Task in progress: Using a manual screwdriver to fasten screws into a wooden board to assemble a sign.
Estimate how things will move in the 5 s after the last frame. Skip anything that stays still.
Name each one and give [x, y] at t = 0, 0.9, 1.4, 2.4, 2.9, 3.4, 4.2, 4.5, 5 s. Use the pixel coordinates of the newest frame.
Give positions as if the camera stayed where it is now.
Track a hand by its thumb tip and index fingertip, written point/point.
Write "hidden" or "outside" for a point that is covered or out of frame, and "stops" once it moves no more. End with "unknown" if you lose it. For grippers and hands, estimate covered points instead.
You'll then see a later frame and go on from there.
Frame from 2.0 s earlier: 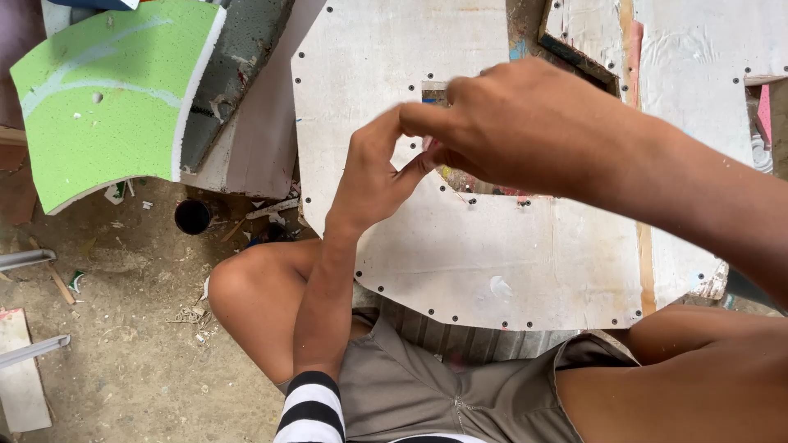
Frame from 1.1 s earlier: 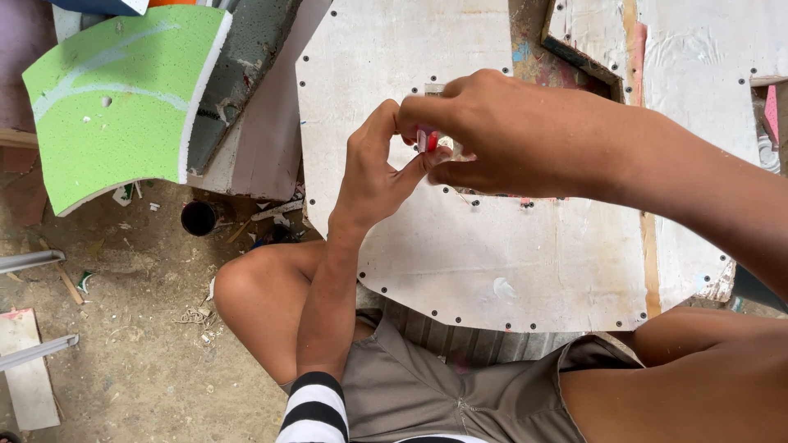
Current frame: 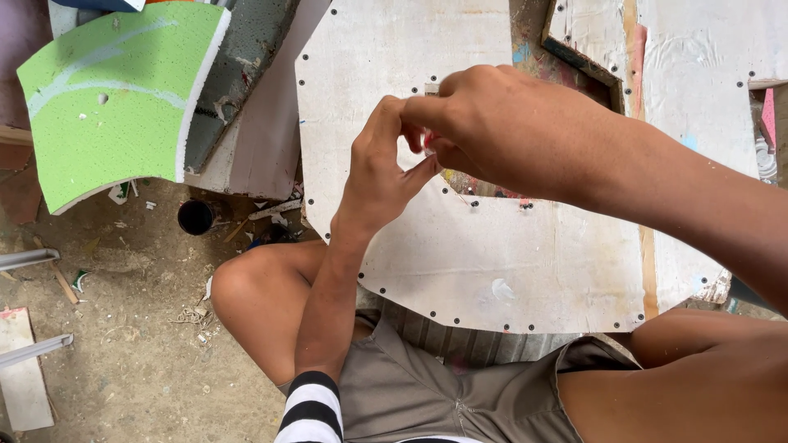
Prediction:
red-handled screwdriver: [427, 141] [439, 148] hidden hidden hidden hidden [573, 315] [614, 303] [621, 315]
left hand: [444, 144]/[425, 126] [442, 154]/[453, 132] [448, 150]/[419, 146] [447, 155]/[439, 149] [441, 157]/[440, 146] [458, 165]/[433, 139] [420, 172]/[431, 165] [429, 166]/[415, 174] [433, 164]/[411, 171]
right hand: [459, 152]/[425, 142] [488, 140]/[411, 153] [451, 128]/[475, 130] [459, 149]/[444, 164] [472, 145]/[424, 154] [467, 140]/[447, 145] [579, 334]/[610, 324] [617, 327]/[648, 322] [629, 335]/[652, 334]

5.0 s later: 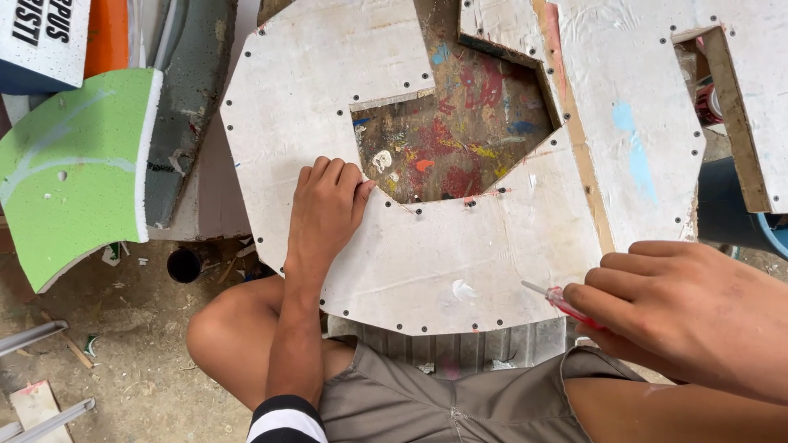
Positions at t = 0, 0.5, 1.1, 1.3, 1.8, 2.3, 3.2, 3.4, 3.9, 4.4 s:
red-handled screwdriver: [564, 299] [557, 294] [563, 282] [564, 278] [563, 275] [561, 275] [557, 277] [556, 278] [550, 197] [556, 188]
left hand: [371, 179]/[352, 190] [377, 178]/[352, 196] [361, 191]/[357, 183] [365, 188]/[368, 183] [373, 186]/[358, 194] [377, 184]/[357, 192] [373, 188]/[362, 190] [374, 188]/[367, 189] stops
right hand: [571, 319]/[597, 313] [564, 320]/[587, 303] [585, 306]/[598, 290] [590, 298]/[599, 281] [587, 290]/[591, 273] [587, 293]/[585, 276] [578, 300]/[579, 276] [584, 294]/[568, 277] [578, 219]/[564, 184] [579, 197]/[571, 176]

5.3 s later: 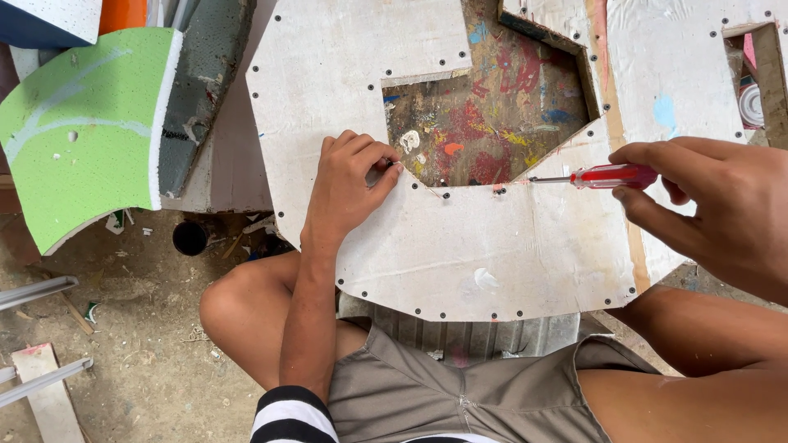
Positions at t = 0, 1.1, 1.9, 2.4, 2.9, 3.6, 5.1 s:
left hand: [398, 167]/[398, 166] [398, 166]/[398, 166] [397, 165]/[398, 165] [397, 165]/[397, 165] [398, 164]/[398, 166] [399, 163]/[404, 163] [400, 174]/[399, 190]
right hand: [628, 188]/[618, 166] [612, 186]/[699, 217] [620, 174]/[672, 187] [615, 192]/[694, 211] [614, 197]/[619, 182] [620, 174]/[688, 200] [616, 169]/[699, 203]

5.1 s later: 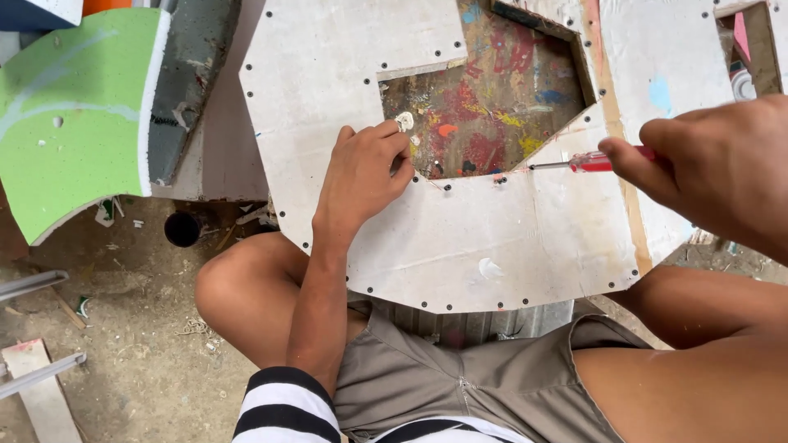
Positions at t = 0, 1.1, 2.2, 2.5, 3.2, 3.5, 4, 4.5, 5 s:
left hand: [396, 155]/[395, 171] [547, 162]/[561, 170] [534, 165]/[554, 177] [541, 168]/[553, 173] stops
right hand: [612, 145]/[694, 177] [607, 172]/[649, 183] [612, 155]/[686, 181] [621, 167]/[642, 163] [620, 151]/[696, 183] [619, 168]/[643, 156] [629, 168]/[646, 143] [613, 157]/[652, 156] [614, 170]/[657, 157]

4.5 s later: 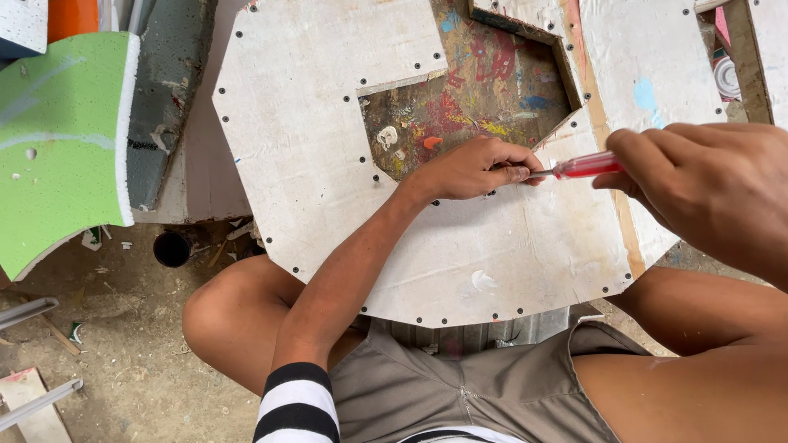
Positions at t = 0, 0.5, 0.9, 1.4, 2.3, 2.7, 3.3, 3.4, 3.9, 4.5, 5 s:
red-handled screwdriver: [581, 166] [585, 168] [579, 170] [577, 180] hidden hidden [568, 210] [561, 212] [581, 177] [594, 160] [591, 159]
left hand: [528, 175]/[543, 182] [528, 175]/[541, 184] [526, 175]/[541, 182] [527, 173]/[543, 179] [536, 173]/[545, 183] [533, 182]/[546, 181] [528, 185]/[541, 190] [532, 182]/[544, 191] [517, 164]/[534, 168] stops
right hand: [598, 169]/[637, 167] [600, 182]/[643, 168] [602, 175]/[612, 162] [583, 190]/[598, 165] unknown

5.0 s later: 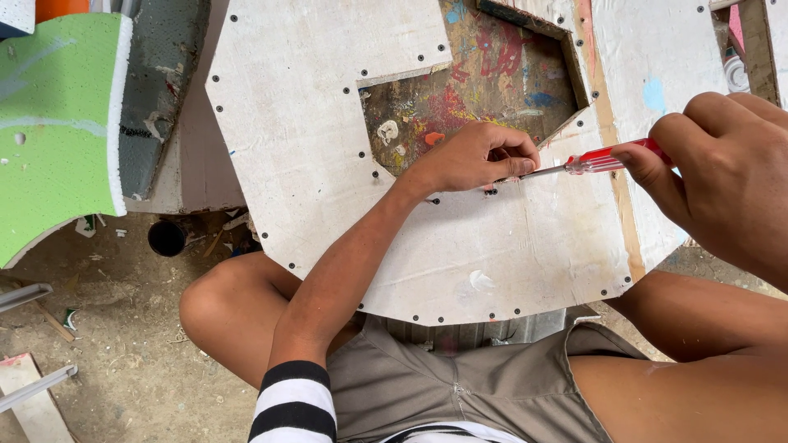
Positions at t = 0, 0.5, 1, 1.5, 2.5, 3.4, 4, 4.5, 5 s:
red-handled screwdriver: [595, 161] [592, 169] [594, 167] [591, 169] [583, 173] [583, 166] [603, 152] [613, 172] hidden
left hand: [534, 168]/[536, 172] [531, 172]/[538, 172] [529, 174]/[540, 174] [529, 173]/[540, 174] [531, 186]/[538, 179] [531, 182]/[545, 174] [653, 149]/[604, 173] [662, 153]/[597, 184] [635, 140]/[620, 186]
right hand: [621, 147]/[678, 162] [607, 172]/[627, 154] [610, 184]/[657, 164] [603, 171]/[658, 178] [606, 190]/[641, 166] [592, 163]/[647, 176] [648, 147]/[684, 144] [644, 154]/[676, 147] [657, 151]/[687, 149]

